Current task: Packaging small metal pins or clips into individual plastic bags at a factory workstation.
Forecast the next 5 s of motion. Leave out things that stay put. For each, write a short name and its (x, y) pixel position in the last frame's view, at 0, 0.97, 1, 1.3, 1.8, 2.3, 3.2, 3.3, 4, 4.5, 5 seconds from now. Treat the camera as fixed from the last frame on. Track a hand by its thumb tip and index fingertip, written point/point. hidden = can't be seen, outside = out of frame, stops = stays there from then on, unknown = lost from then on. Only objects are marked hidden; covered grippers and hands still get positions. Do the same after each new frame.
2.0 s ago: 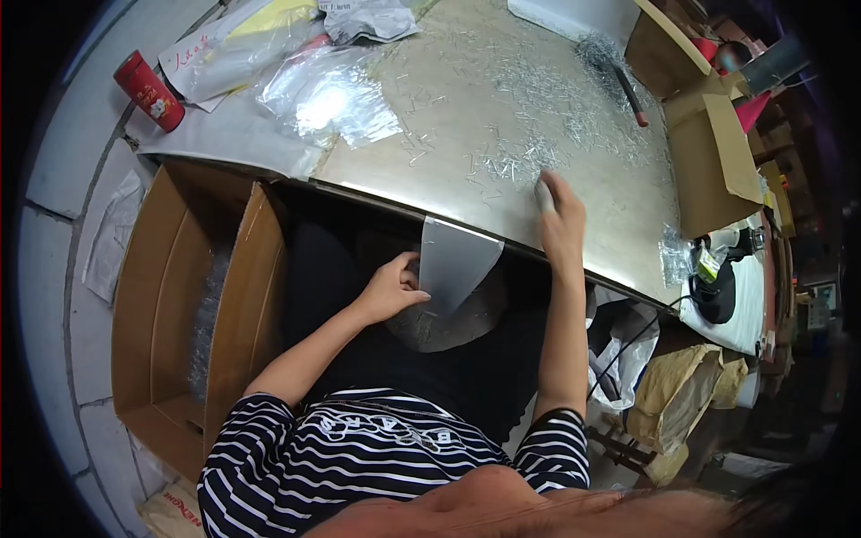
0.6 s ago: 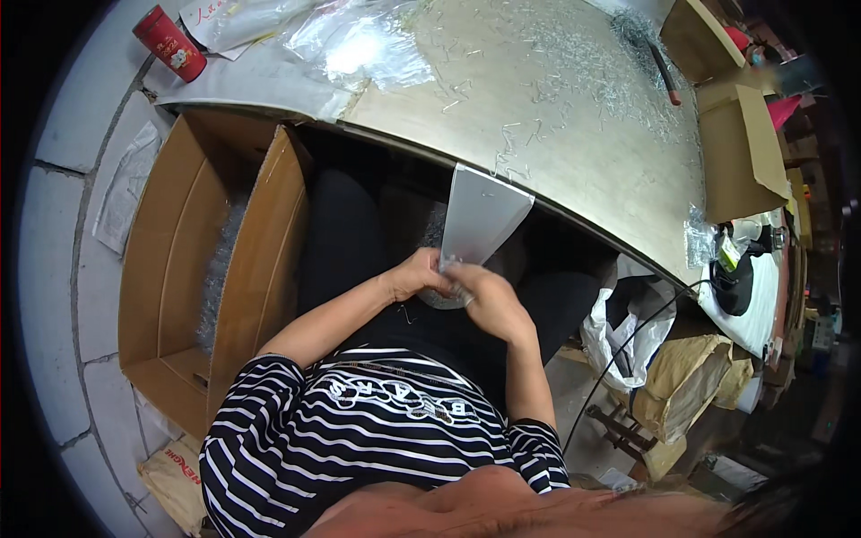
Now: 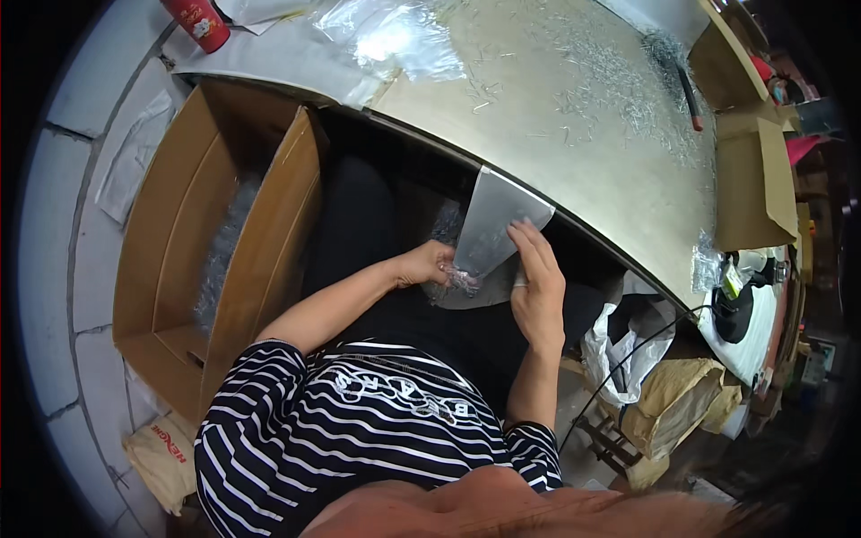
small clear plastic bag: (459, 281) (634, 263) (649, 263) (701, 247) (701, 259) stops
small clear plastic bag: hidden hidden hidden hidden hidden (428, 71) (444, 83) (456, 92) (475, 145) (474, 225) (470, 231)
left hand: (448, 287)/(463, 273) (475, 231)/(491, 235) (479, 235)/(495, 240) (478, 249)/(488, 254) (466, 231)/(487, 230) (443, 123)/(430, 84) (431, 122)/(425, 87) (431, 119)/(420, 83) (455, 156)/(455, 153) (480, 187)/(464, 202) (475, 197)/(446, 220)
right hand: (529, 263)/(513, 229) (640, 260)/(642, 260) (658, 261)/(661, 261) (701, 263)/(708, 251) (673, 139)/(688, 138) (603, 142)/(612, 120) (457, 141)/(460, 108) (475, 150)/(477, 116) (522, 182)/(524, 154) (483, 225)/(491, 191) (488, 224)/(487, 214)

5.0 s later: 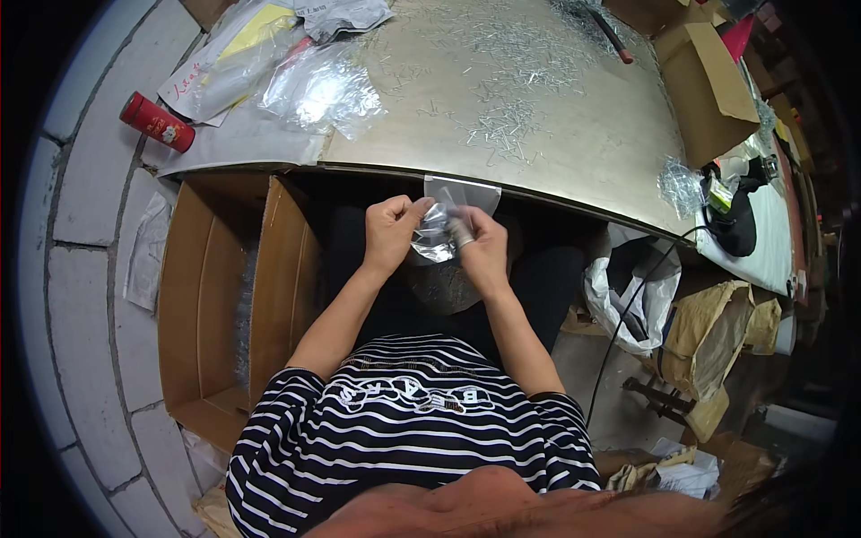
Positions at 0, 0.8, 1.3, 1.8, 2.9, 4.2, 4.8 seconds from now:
small clear plastic bag: (435, 231) (437, 269) (444, 301) (440, 270) (448, 272) (449, 272) (464, 242)
small clear plastic bag: hidden hidden hidden hidden hidden (434, 302) (439, 282)
pile of small metal pins: (503, 126) (503, 126) (503, 126) (503, 126) (447, 255) (457, 258) (467, 237)
left hand: (429, 201)/(411, 228) (451, 216)/(449, 218) (440, 254)/(443, 255) (439, 246)/(433, 232) (416, 223)/(453, 244) (450, 239)/(460, 227) (459, 262)/(461, 264)
right hand: (449, 221)/(448, 212) (465, 228)/(443, 244) (454, 268)/(451, 258) (548, 149)/(552, 139) (461, 189)/(458, 160) (474, 249)/(475, 243) (486, 215)/(485, 213)

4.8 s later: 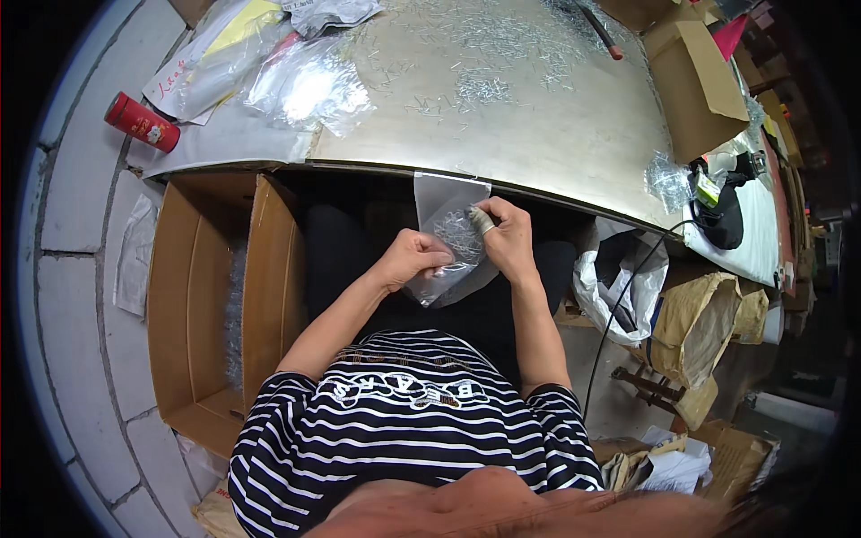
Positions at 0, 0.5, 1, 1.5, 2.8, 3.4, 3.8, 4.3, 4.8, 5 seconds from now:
small clear plastic bag: (455, 239) (513, 208) (639, 191) (659, 188) stops
small clear plastic bag: (430, 280) (475, 259) (416, 215) (432, 224) (434, 264) (433, 275) (440, 270) (443, 272) (433, 281) (442, 280)
pile of small metal pins: (457, 234) (511, 206) hidden hidden hidden hidden hidden hidden hidden hidden
pile of small metal pins: (482, 90) (482, 90) (482, 90) (485, 92) (472, 141) (444, 224) (437, 258) (442, 269) hidden hidden
left hand: (450, 259)/(452, 261) (478, 240)/(480, 245) (409, 193)/(415, 200) (414, 197)/(421, 198) (432, 239)/(427, 221) (406, 227)/(440, 252) (440, 281)/(447, 260) (440, 283)/(446, 265) (437, 281)/(442, 265) (442, 274)/(447, 277)
right hand: (475, 212)/(474, 210) (535, 182)/(532, 183) (650, 199)/(649, 188) (512, 101)/(512, 79) (503, 151)/(505, 133) (482, 213)/(466, 192) (465, 254)/(447, 234) (448, 190)/(435, 161) (448, 270)/(431, 253) (451, 258)/(446, 237)

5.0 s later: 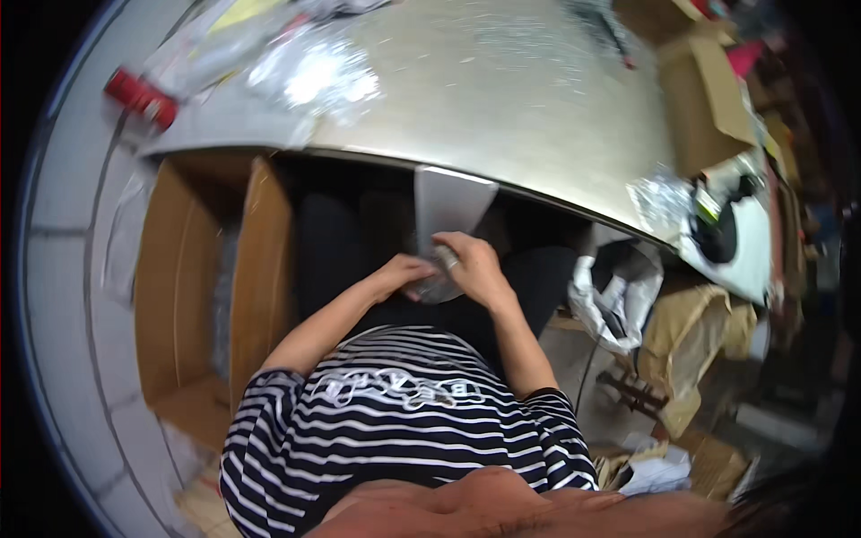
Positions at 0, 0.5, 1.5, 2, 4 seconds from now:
small clear plastic bag: (430, 278) (582, 206) (657, 193) stops
small clear plastic bag: hidden hidden (361, 138) (375, 154) (430, 269)
left hand: (431, 272)/(435, 275) (406, 218)/(420, 216) (397, 180)/(381, 143) (366, 159)/(361, 166) (419, 259)/(437, 254)
right hand: (441, 257)/(437, 235) (600, 200)/(597, 198) (504, 75)/(512, 55) (479, 151)/(484, 129) (459, 258)/(443, 235)

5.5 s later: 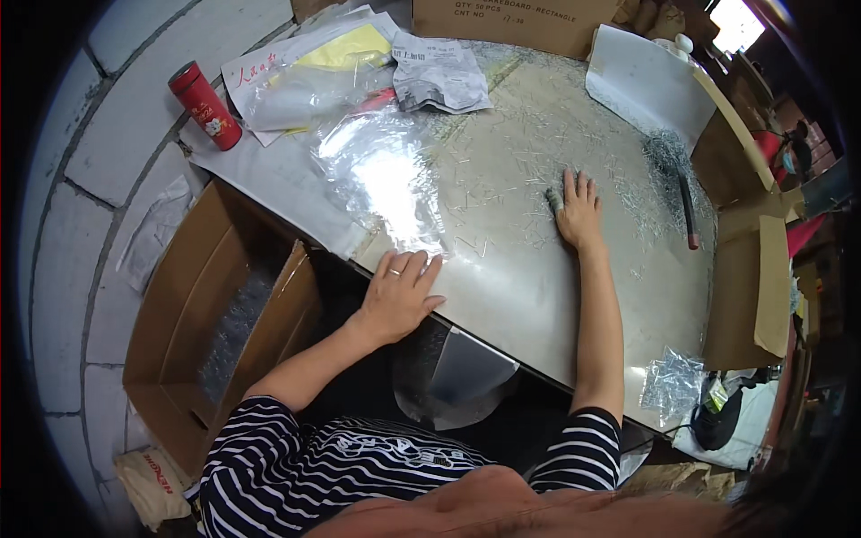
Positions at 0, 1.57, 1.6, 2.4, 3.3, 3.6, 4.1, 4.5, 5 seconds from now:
small clear plastic bag: (416, 231) (429, 424) (429, 425) (423, 429) (430, 421) (434, 426) (411, 406) (424, 427) (426, 425)
pile of small metal pins: (554, 208) (554, 286) stops
left hand: (435, 298)/(436, 254) (411, 406)/(415, 406) (410, 404)/(413, 404) (424, 397)/(427, 395) (417, 420)/(424, 410) (404, 408)/(408, 403) (417, 382)/(416, 387) (421, 396)/(425, 394) (425, 390)/(422, 380)
right hand: (555, 197)/(574, 175) (454, 409)/(450, 405) (457, 408)/(453, 404) (444, 413)/(444, 404) (456, 405)/(452, 408) (469, 409)/(465, 409) (449, 420)/(453, 413) (440, 410)/(445, 396) (464, 399)/(465, 396)

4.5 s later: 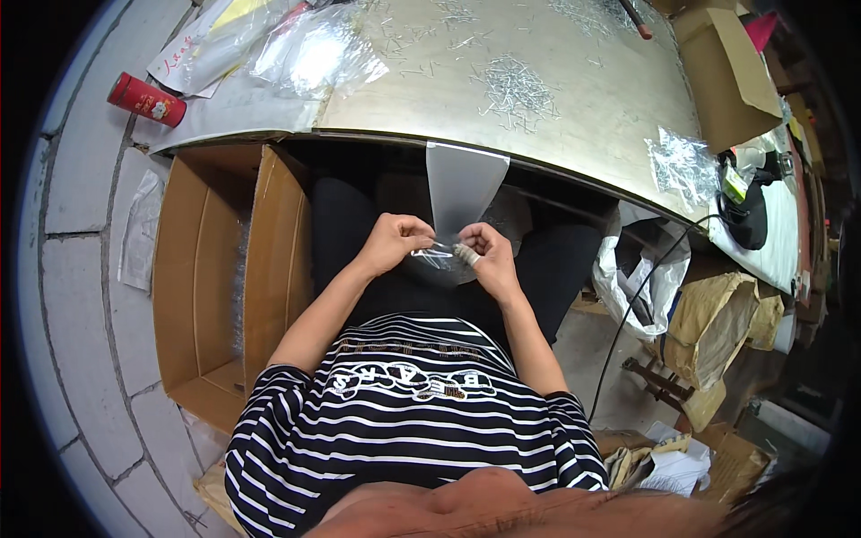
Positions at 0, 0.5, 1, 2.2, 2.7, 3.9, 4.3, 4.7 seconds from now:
small clear plastic bag: (439, 260) (445, 268) (445, 246) (439, 266) (464, 228) (669, 155) stops
small clear plastic bag: hidden hidden hidden hidden (438, 268) (420, 213) (403, 196) (437, 217)
pile of small metal pins: (517, 90) (517, 90) (530, 84) hidden (464, 224) hidden hidden hidden
pile of small metal pins: hidden hidden hidden hidden hidden hidden (439, 83) (464, 92)
left hand: (431, 243)/(435, 240) (436, 243)/(430, 235) (445, 210)/(441, 205) (451, 258)/(459, 254) (449, 238)/(456, 238) (402, 191)/(409, 190) (386, 175)/(392, 174) (428, 186)/(433, 186)
right hand: (455, 251)/(455, 234) (478, 237)/(477, 234) (534, 107)/(519, 81) (454, 250)/(445, 235) (481, 209)/(482, 212) (587, 71)/(591, 54) (421, 64)/(415, 40) (452, 179)/(450, 157)

